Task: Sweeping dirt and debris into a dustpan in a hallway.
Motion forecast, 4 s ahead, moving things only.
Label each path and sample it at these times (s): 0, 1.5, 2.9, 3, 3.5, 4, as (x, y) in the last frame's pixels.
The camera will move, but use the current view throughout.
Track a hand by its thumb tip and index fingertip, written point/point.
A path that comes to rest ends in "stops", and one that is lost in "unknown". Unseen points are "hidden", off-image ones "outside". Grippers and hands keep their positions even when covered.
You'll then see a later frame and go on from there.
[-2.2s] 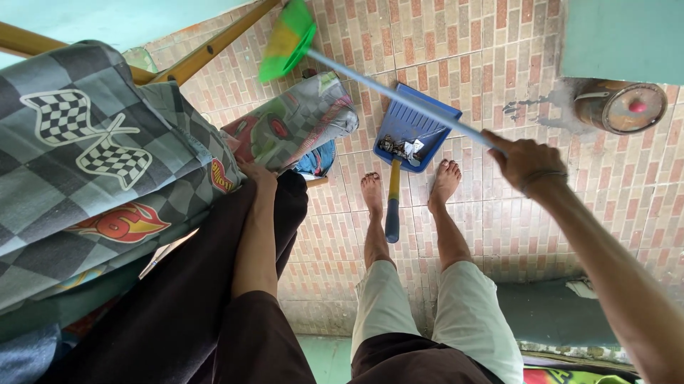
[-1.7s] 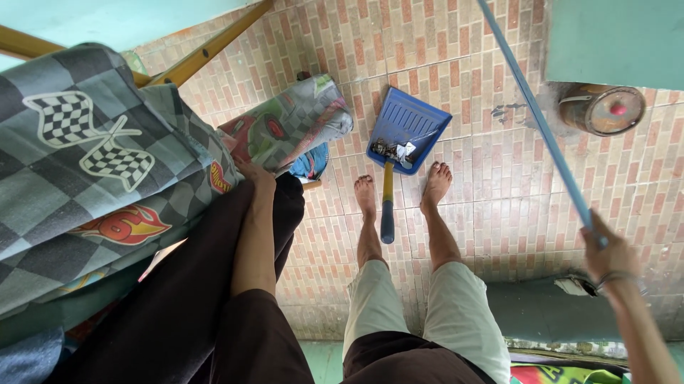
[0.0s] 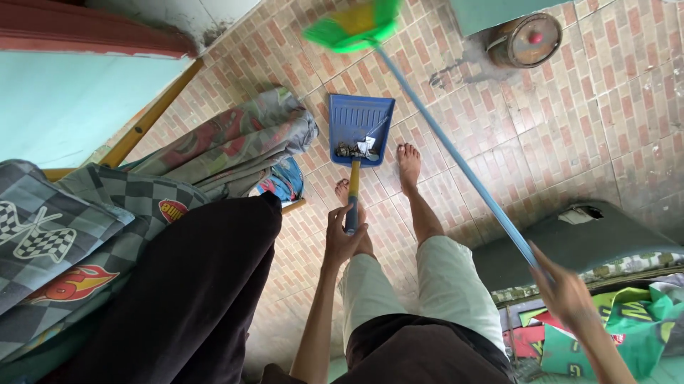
green broom with light blue handle: (440, 137) (369, 179) (533, 259) (541, 280) (657, 306) (585, 296)
blue dustpan with yellow handle: (358, 139) (342, 201) (408, 263) (408, 261) (425, 249) (423, 248)
left hand: (366, 226)/(351, 205) (332, 255)/(333, 254) (371, 335)/(379, 324) (374, 331)/(380, 319) (385, 303)/(389, 296) (365, 304)/(371, 294)
right hand: (537, 275)/(537, 248) (434, 259)/(428, 238) (562, 356)/(563, 334) (565, 381)/(570, 360) outside/(636, 383) (534, 354)/(542, 338)

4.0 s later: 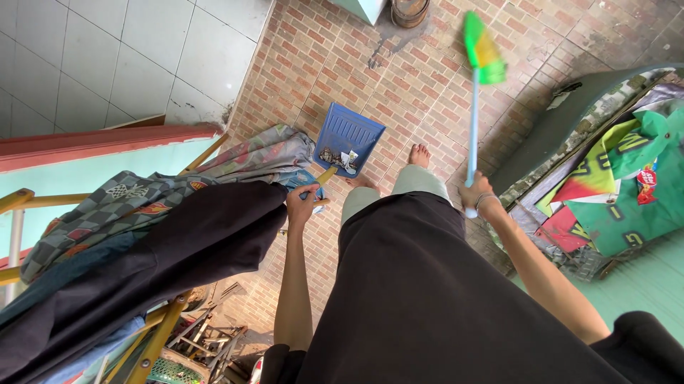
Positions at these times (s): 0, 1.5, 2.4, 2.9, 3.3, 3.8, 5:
green broom with light blue handle: (473, 123) (398, 157) (371, 160) (352, 153) (353, 121) (334, 148) (383, 107)
blue dustpan with yellow handle: (345, 147) (299, 101) (315, 95) (304, 99) (297, 101) (298, 106) (327, 111)
left hand: (313, 191)/(315, 184) (269, 131)/(272, 121) (283, 116)/(281, 108) (275, 128)/(273, 120) (267, 132)/(266, 127) (268, 145)/(265, 143) (301, 178)/(298, 184)
right hand: (463, 185)/(472, 175) (415, 253)/(425, 235) (391, 255)/(404, 237) (369, 234)/(383, 216) (374, 217)/(385, 195) (354, 230)/(367, 212) (416, 182)/(418, 166)

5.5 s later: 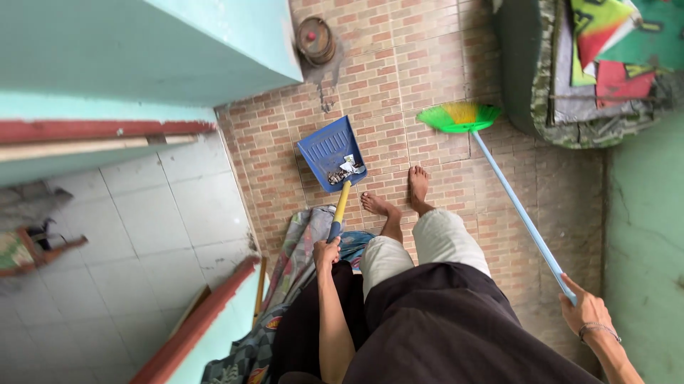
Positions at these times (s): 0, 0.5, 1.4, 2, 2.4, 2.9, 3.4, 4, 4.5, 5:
green broom with light blue handle: (511, 194) (502, 81) (526, 270) (457, 183) (487, 262) (532, 351) (585, 301) outside (607, 310) (550, 382)
blue dustpan with yellow handle: (336, 160) (393, 125) (447, 112) (423, 103) (449, 140) (511, 212) (533, 252) (522, 246) (525, 259) (526, 255)
left hand: (339, 236)/(338, 245) (337, 212)/(321, 200) (362, 161)/(351, 145) (324, 149)/(318, 129) (357, 164)/(352, 142) (434, 209)/(435, 191) (463, 240)/(471, 235) (462, 242)/(467, 245) (464, 247)/(469, 250) (471, 244)/(474, 247)
right hand: (561, 296)/(562, 271) (514, 176)/(515, 164) (518, 379)/(530, 361) (463, 252)/(462, 249) (486, 330)/(487, 323) outside (548, 372)/(552, 357) outside (556, 364)/(558, 353) outside

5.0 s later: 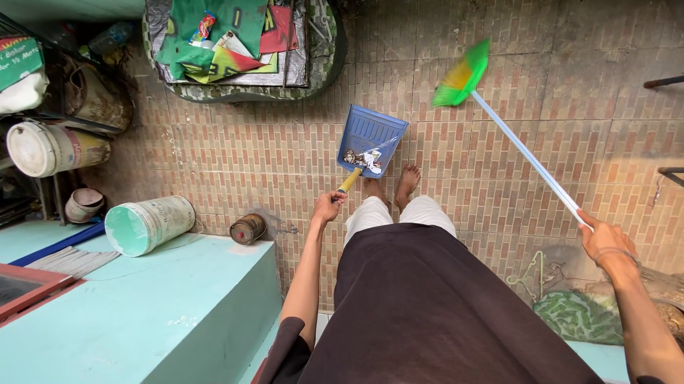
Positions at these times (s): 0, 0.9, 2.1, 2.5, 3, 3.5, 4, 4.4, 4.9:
green broom with light blue handle: (517, 143) (477, 115) (507, 53) (614, 118) (509, 49) (562, 51) (634, 116) (683, 59) (559, 95)
blue dustpan with yellow handle: (368, 147) (362, 108) (420, 108) (474, 102) (470, 107) (451, 109) (510, 88) (506, 94) (479, 95)
left hand: (339, 200)/(345, 196) (334, 169)/(340, 165) (378, 167)/(385, 164) (410, 163)/(417, 158) (408, 179)/(414, 173) (414, 171)/(423, 169) (437, 157)/(446, 156) (433, 157)/(442, 155) (419, 157)/(427, 156)
right hand: (578, 224)/(575, 211) (528, 195)/(529, 182) (570, 103)/(563, 92) (640, 209)/(639, 195) (582, 110)/(575, 94) (628, 116)/(625, 101) (634, 213)/(636, 201) (610, 108)/(612, 111) (547, 183)/(555, 167)

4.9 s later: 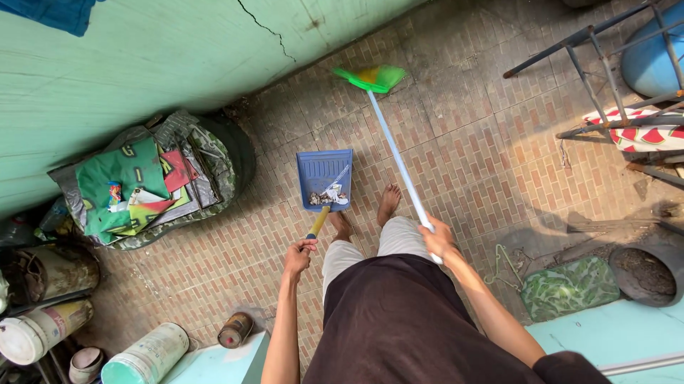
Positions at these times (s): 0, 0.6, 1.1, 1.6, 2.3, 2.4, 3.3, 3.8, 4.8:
green broom with light blue handle: (395, 153) (509, 80) (428, 177) (521, 98) (487, 118) (477, 122) (398, 183) (380, 190) (528, 90)
blue dustpan with yellow handle: (325, 186) (336, 176) (341, 184) (341, 176) (325, 173) (325, 174) (323, 180) stops
left hand: (309, 247)/(317, 243) (310, 248)/(317, 243) (315, 244)/(322, 239) (314, 241)/(322, 234) (320, 217)/(323, 209) (317, 218)/(317, 210) (449, 175)/(437, 182) (436, 159)/(429, 179) (375, 205)/(372, 169)
right hand: (420, 228)/(423, 209) (485, 137)/(488, 133) (447, 255)/(453, 237) (550, 199)/(559, 172) (554, 171)/(569, 162) (540, 175)/(550, 170) (478, 256)/(469, 208) (495, 220)/(469, 255) (513, 152)/(517, 137)

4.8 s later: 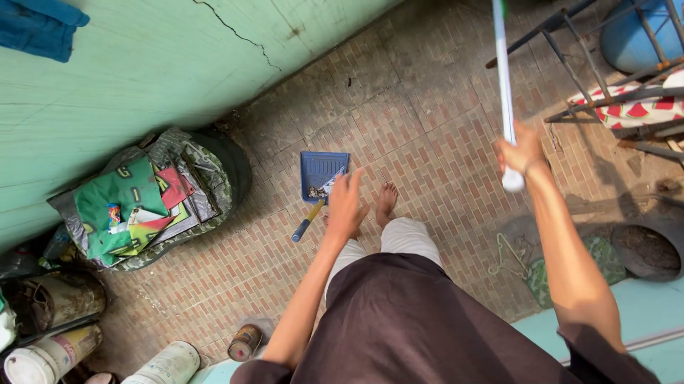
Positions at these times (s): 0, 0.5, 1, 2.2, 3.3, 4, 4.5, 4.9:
green broom with light blue handle: (504, 80) (409, 121) (404, 135) (374, 115) (325, 151) (322, 179) (337, 151) (353, 169)
blue dustpan with yellow handle: (322, 181) (322, 181) (305, 183) (299, 190) (295, 194) (294, 197) (297, 197) (295, 217)
left hand: (366, 205)/(359, 169) (310, 256)/(282, 238) (306, 238)/(295, 230) (299, 243)/(298, 230) (303, 250)/(301, 234) (303, 249)/(300, 234) (312, 250)/(305, 238) (319, 263)/(309, 255)
right hand: (496, 141)/(499, 126) (397, 175)/(408, 161) (416, 207)/(422, 186) (369, 164)/(373, 157) (367, 193)/(363, 177) (399, 221)/(387, 203) (415, 160)/(401, 152) (441, 182)/(423, 169)

